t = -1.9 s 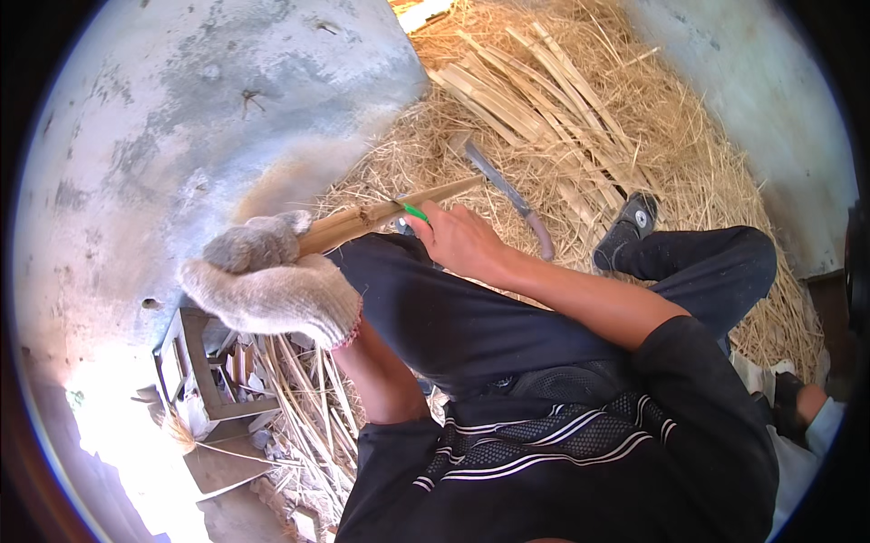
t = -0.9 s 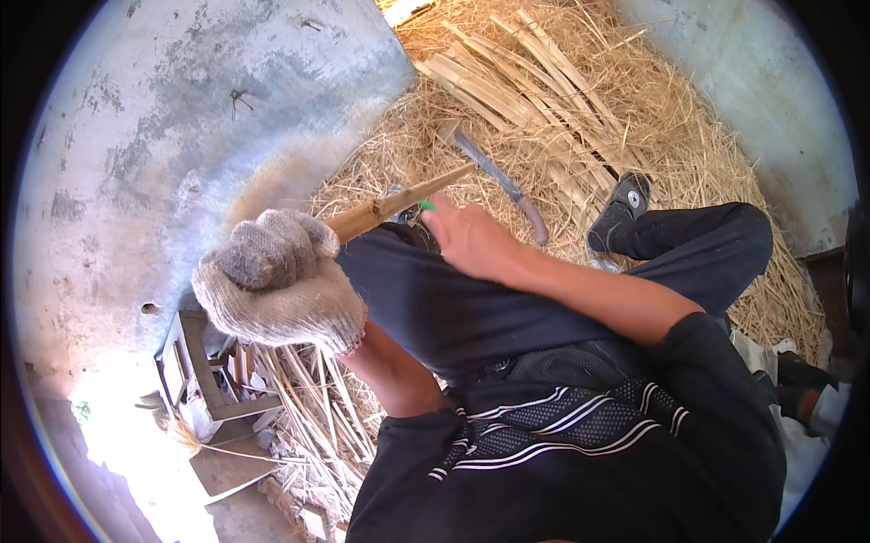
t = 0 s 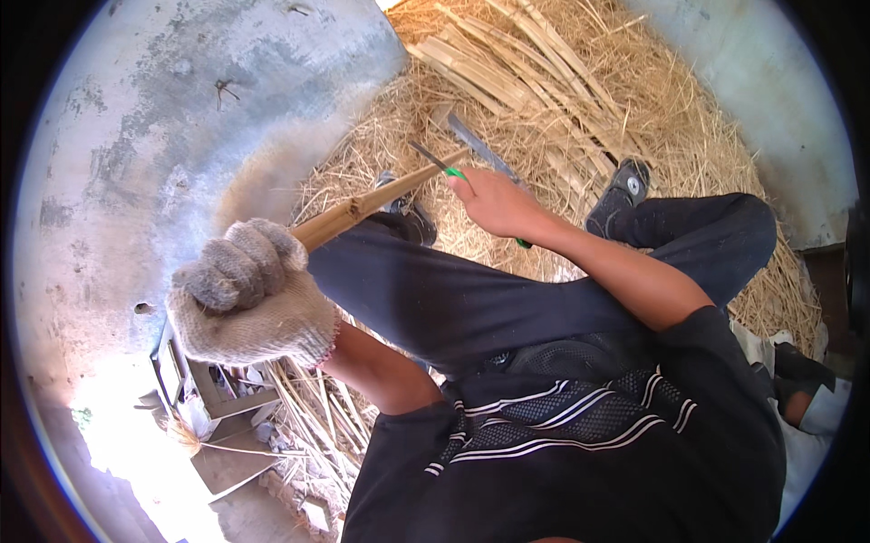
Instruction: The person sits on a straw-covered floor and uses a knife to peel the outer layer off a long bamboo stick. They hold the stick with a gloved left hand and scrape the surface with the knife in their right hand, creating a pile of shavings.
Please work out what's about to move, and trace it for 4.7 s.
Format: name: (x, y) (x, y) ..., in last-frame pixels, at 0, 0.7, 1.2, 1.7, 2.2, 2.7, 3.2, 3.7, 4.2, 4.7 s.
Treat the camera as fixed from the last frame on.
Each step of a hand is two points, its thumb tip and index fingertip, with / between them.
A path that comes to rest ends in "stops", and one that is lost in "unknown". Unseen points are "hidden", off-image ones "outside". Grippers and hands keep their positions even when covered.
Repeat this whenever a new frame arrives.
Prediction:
long bamboo stick: (356, 208) (372, 199) (383, 194) (393, 189) (425, 143) (392, 163) (389, 150) (395, 149) (384, 162) (367, 197)
green utility knife: (458, 175) (410, 201) (393, 201) (433, 203) (457, 161) (400, 184) (398, 168) (515, 211) (398, 187) (445, 175)
right hand: (452, 180)/(468, 197) (412, 215)/(428, 218) (390, 215)/(408, 214) (435, 215)/(453, 206) (454, 168)/(462, 172) (405, 195)/(418, 192) (400, 175)/(410, 179) (517, 214)/(524, 220) (400, 200)/(413, 196) (439, 181)/(455, 189)

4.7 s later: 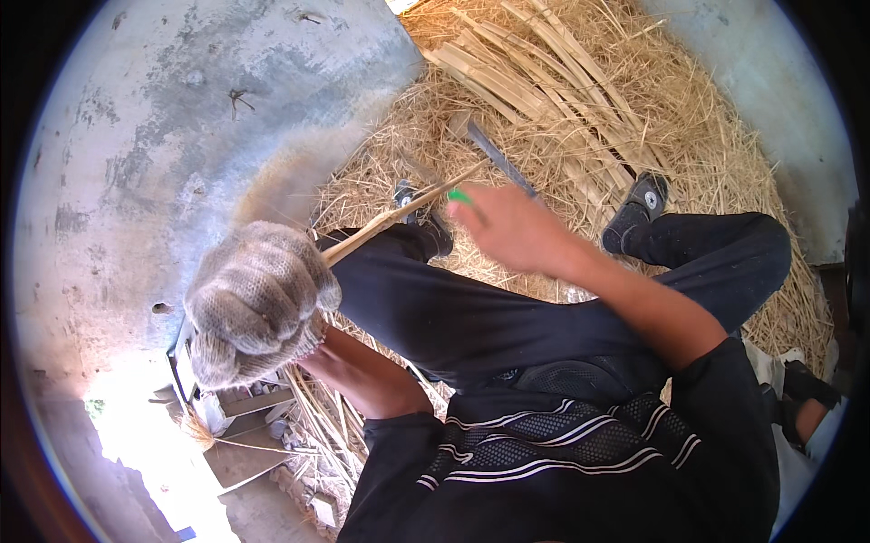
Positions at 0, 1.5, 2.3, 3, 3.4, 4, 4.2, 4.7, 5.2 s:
long bamboo stick: (381, 223) (433, 189) (404, 182) (358, 145) (352, 151) (355, 168) (356, 168) (368, 175) (373, 205)
green utility knife: (459, 197) (439, 202) (433, 196) (444, 169) (437, 185) (419, 197) (418, 197) (451, 188) (428, 219)
left hand: (206, 323)/(242, 321) (208, 237)/(265, 292) (188, 234)/(249, 275) (172, 175)/(206, 205) (165, 211)/(212, 245) (176, 239)/(227, 269) (181, 238)/(230, 274) (183, 243)/(233, 285) (200, 325)/(251, 311)
right hand: (453, 204)/(469, 210) (447, 212)/(462, 216) (446, 201)/(457, 204) (439, 174)/(449, 182) (437, 195)/(443, 199) (426, 215)/(438, 208) (422, 212)/(433, 206) (453, 200)/(460, 196) (435, 233)/(444, 221)

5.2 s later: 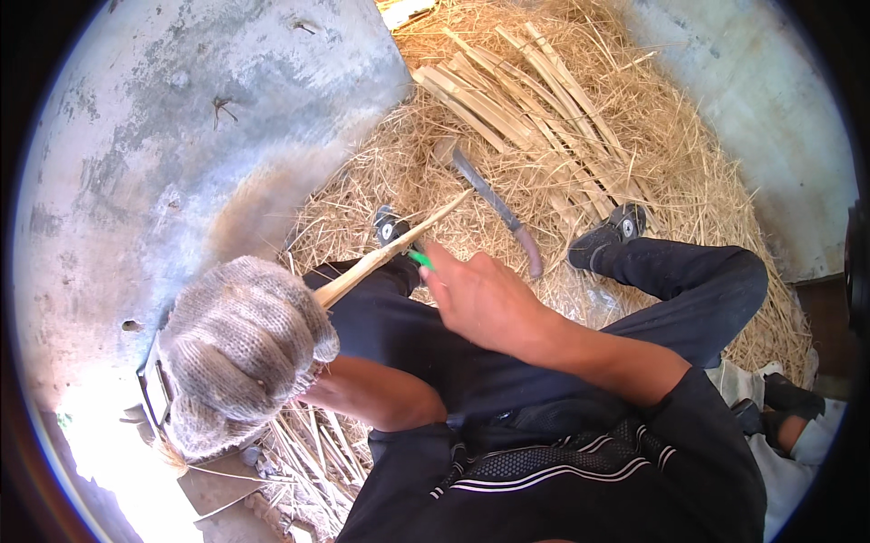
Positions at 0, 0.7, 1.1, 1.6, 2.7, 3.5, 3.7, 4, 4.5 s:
long bamboo stick: (378, 257) (381, 249) (375, 236) (394, 230) (394, 250) (371, 258) (379, 264) (384, 258) (377, 225)
green utility knife: (421, 259) (445, 232) (440, 232) (451, 230) (427, 241) (425, 241) (449, 241) (501, 248) (418, 249)
left hand: (183, 398)/(241, 379) (187, 362)/(244, 379) (152, 312)/(214, 354) (157, 308)/(223, 358) (191, 348)/(240, 383) (180, 367)/(217, 371) (195, 387)/(233, 379) (190, 354)/(228, 375) (151, 278)/(200, 334)
right hand: (430, 275)/(437, 261) (447, 241)/(459, 241) (448, 260)/(451, 240) (444, 256)/(459, 252) (431, 258)/(445, 247) (433, 260)/(447, 253) (451, 252)/(466, 245) (495, 261)/(502, 259) (423, 271)/(434, 258)

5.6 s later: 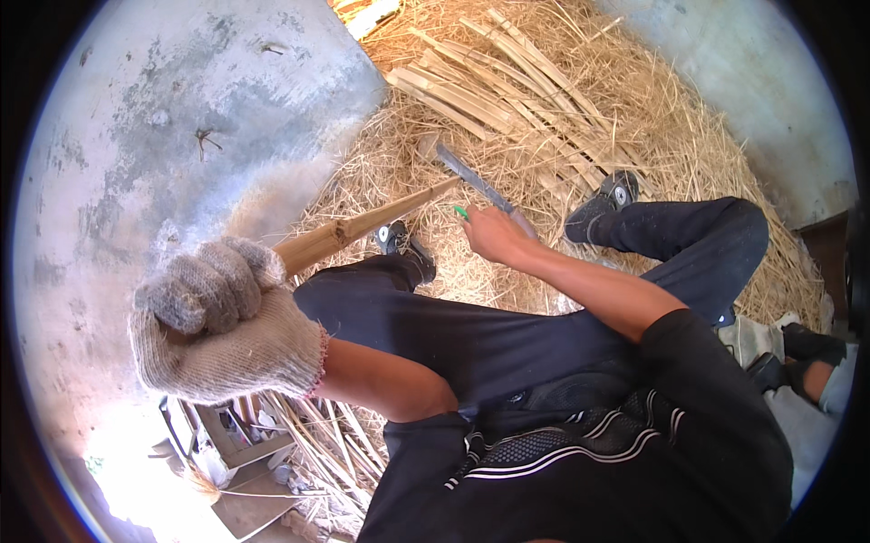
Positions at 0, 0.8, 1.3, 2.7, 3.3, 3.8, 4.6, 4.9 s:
long bamboo stick: (343, 232) (348, 228) (365, 251) (346, 257) (350, 256) (341, 268) (349, 220) (349, 217)
green utility knife: (462, 213) (457, 227) (437, 238) (413, 255) (404, 234) (417, 229) (403, 229) (409, 230)
left hand: (151, 304)/(194, 340) (155, 317)/(203, 352) (211, 422)/(237, 405) (191, 417)/(226, 399) (190, 404)/(225, 395) (187, 400)/(228, 392) (136, 316)/(203, 317) (137, 313)/(203, 308)
right hand: (454, 223)/(464, 218) (447, 234)/(457, 231) (441, 251)/(454, 249) (422, 266)/(431, 259) (421, 244)/(429, 231) (422, 239)/(435, 233) (411, 246)/(422, 239) (422, 242)/(432, 235)

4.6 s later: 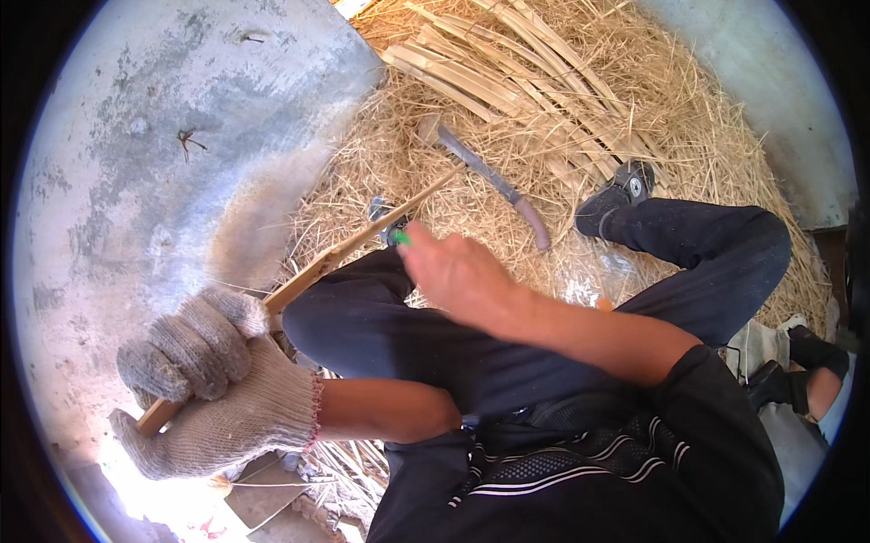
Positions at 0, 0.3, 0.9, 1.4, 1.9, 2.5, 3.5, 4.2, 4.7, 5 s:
long bamboo stick: (326, 261) (326, 259) (314, 252) (329, 248) (292, 155) (246, 182) (238, 209) (247, 203) (253, 201) (257, 203)
green utility knife: (400, 236) (407, 234) (406, 204) (423, 201) (500, 249) stops
machete with a wooden handle: (500, 185) (500, 185) (500, 185) (500, 185) (499, 181) (505, 159) (417, 188) (463, 193) (405, 199) (409, 207)
left hand: (118, 403)/(179, 402) (118, 399)/(177, 392) (102, 361)/(165, 359) (97, 370)/(164, 367) (62, 182)/(103, 192) (64, 217)/(108, 215) (73, 224)/(109, 216) (73, 235)/(109, 222) (75, 234)/(111, 244) (71, 246)/(113, 248)
right hand: (409, 255)/(422, 245) (422, 248)/(434, 238) (409, 219)/(419, 213) (421, 212)/(431, 206) (528, 218)/(530, 213) (525, 173)/(533, 183) (484, 259)/(492, 232) (506, 242)/(501, 227) (476, 266)/(476, 239) (480, 270)/(480, 241)

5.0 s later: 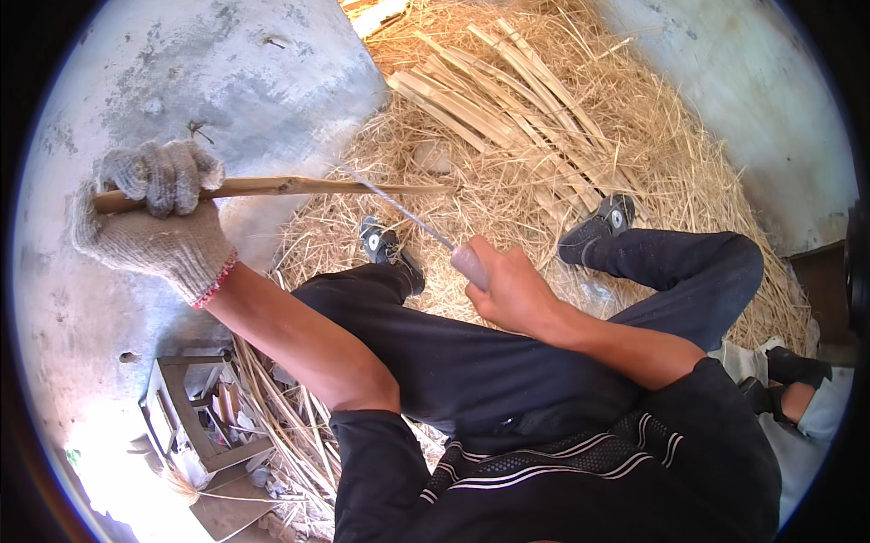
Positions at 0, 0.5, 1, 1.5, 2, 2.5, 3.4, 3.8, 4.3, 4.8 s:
long bamboo stick: (291, 185) (290, 182) (281, 180) (283, 175) (283, 172) (270, 185) (273, 182) (280, 179) (280, 182) (286, 188)
green utility knife: (491, 271) (491, 271) (491, 271) (491, 271) (491, 271) (491, 271) (491, 271) (491, 271) (499, 278) (510, 249)
machete with a wooden handle: (415, 220) (410, 213) (429, 216) (406, 208) (429, 203) (461, 209) (468, 218) (492, 213) stops
left hand: (89, 182)/(136, 196) (97, 176)/(131, 187) (93, 191)/(127, 175) (88, 184)/(118, 160) (89, 172)/(119, 159) (88, 201)/(114, 183) (97, 188)/(116, 164) (89, 179)/(124, 176) (88, 195)/(119, 188) (91, 195)/(116, 211)
right hand: (476, 284)/(477, 258) (470, 275)/(472, 254) (470, 275)/(475, 256) (453, 277)/(460, 258) (465, 267)/(469, 251) (486, 251)/(488, 244) (486, 258)/(490, 248) (512, 247)/(517, 246) (515, 292)/(515, 288) (527, 262)/(533, 264)

